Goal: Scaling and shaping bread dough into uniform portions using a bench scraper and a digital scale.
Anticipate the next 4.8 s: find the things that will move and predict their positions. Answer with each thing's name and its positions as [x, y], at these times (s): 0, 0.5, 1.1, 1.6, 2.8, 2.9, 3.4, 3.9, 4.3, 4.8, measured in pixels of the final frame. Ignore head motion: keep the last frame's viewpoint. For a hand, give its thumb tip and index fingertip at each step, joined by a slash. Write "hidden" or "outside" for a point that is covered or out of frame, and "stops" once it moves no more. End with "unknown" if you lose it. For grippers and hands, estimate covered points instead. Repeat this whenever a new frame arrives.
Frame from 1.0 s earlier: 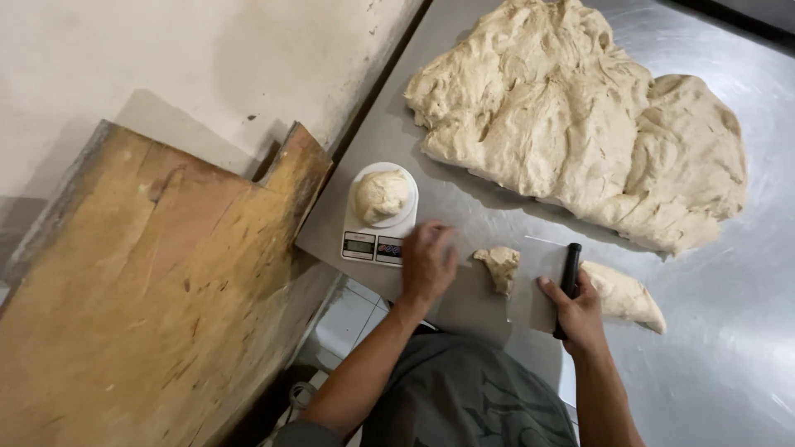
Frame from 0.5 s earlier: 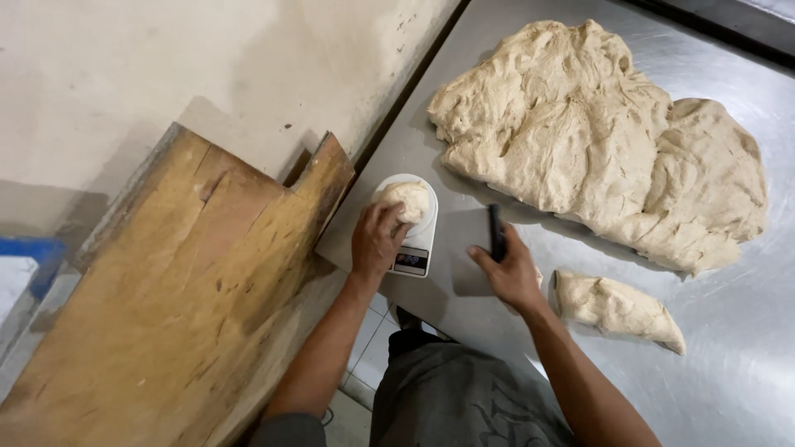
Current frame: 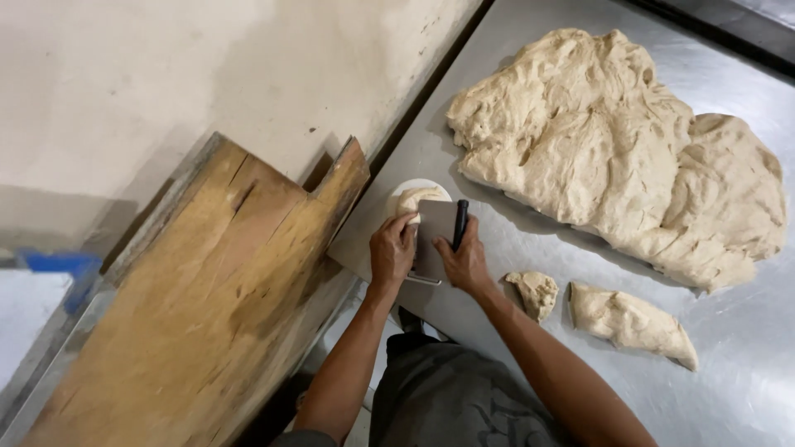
bench scraper with black handle: [440, 236] [441, 215] [624, 280] [553, 283] [458, 234] [520, 230] [595, 301] [541, 303] [543, 304] [517, 278]
small dough scrap: hidden [440, 237] [528, 282] hidden hidden hidden hidden hidden hidden hidden
small dough scrap: hidden hidden hidden hidden [489, 296] [503, 281] [525, 282] hidden hidden hidden
left hand: [412, 228]/[413, 217] [436, 244]/[439, 232] [528, 283]/[528, 275] [455, 264]/[451, 250] [487, 305]/[489, 287] [501, 305]/[504, 284] [528, 294]/[526, 281] [509, 297]/[510, 284] [513, 289]/[512, 281] [498, 277]/[495, 271]
right hand: [436, 240]/[456, 219] [428, 238]/[457, 218] [618, 276]/[642, 272] [546, 280]/[565, 270] [459, 239]/[470, 224] [509, 234]/[522, 219] [587, 298]/[600, 291] [535, 298]/[555, 284] [538, 299]/[560, 284] [512, 288]/[533, 266]

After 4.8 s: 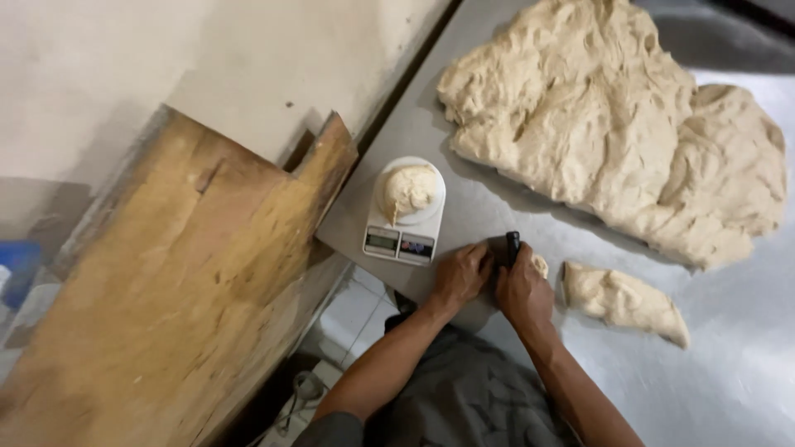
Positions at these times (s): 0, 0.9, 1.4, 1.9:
bench scraper with black handle: [507, 258] [542, 288] [529, 290] [510, 285]
left hand: [487, 257]/[485, 251] [407, 217]/[402, 205] [495, 278]/[498, 261] [486, 275]/[485, 268]
right hand: [502, 269]/[523, 246] [539, 281]/[554, 272] [523, 288]/[545, 274] [510, 287]/[529, 262]

